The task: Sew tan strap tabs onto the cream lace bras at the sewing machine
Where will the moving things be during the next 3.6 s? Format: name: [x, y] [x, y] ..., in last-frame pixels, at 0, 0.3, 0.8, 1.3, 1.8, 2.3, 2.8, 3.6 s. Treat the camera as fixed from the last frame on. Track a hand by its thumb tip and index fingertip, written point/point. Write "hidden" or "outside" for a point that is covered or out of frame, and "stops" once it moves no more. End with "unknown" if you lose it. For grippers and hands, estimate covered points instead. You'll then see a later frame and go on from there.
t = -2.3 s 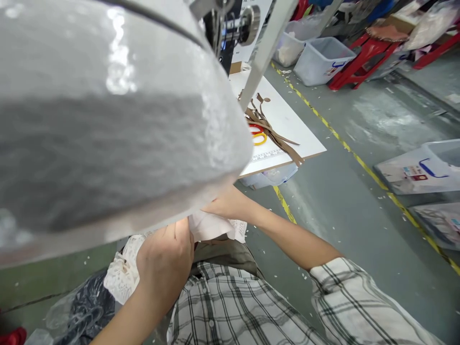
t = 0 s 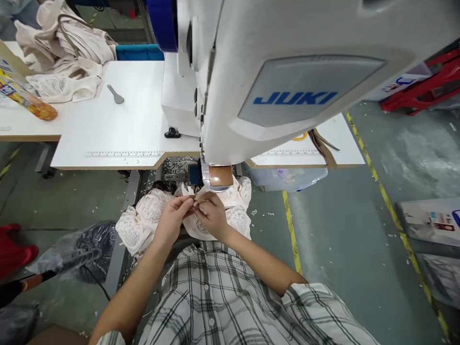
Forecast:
cream lace bra: [203, 222] [210, 221] [219, 223] [237, 217] [231, 219] [229, 224] [221, 220] [218, 218]
tan strap tab: [195, 203] [206, 202] [205, 208] [219, 199] [216, 204] [220, 206] [209, 211] [208, 206]
red and yellow scissors: [299, 137] [299, 137] [299, 137] [299, 137] [292, 147] [235, 215] [237, 217] [229, 214]
left hand: [193, 198]/[195, 202] [196, 201]/[197, 204] [206, 201]/[207, 204] [214, 195]/[210, 204] [208, 194]/[209, 201] [212, 199]/[214, 207] [206, 195]/[204, 207] [203, 193]/[201, 201]
right hand: [194, 206]/[193, 209] [204, 211]/[202, 208] [211, 204]/[205, 199] [263, 159]/[252, 153] [293, 151]/[293, 140] [236, 225]/[235, 209] [239, 233]/[237, 213] [233, 223]/[228, 209]

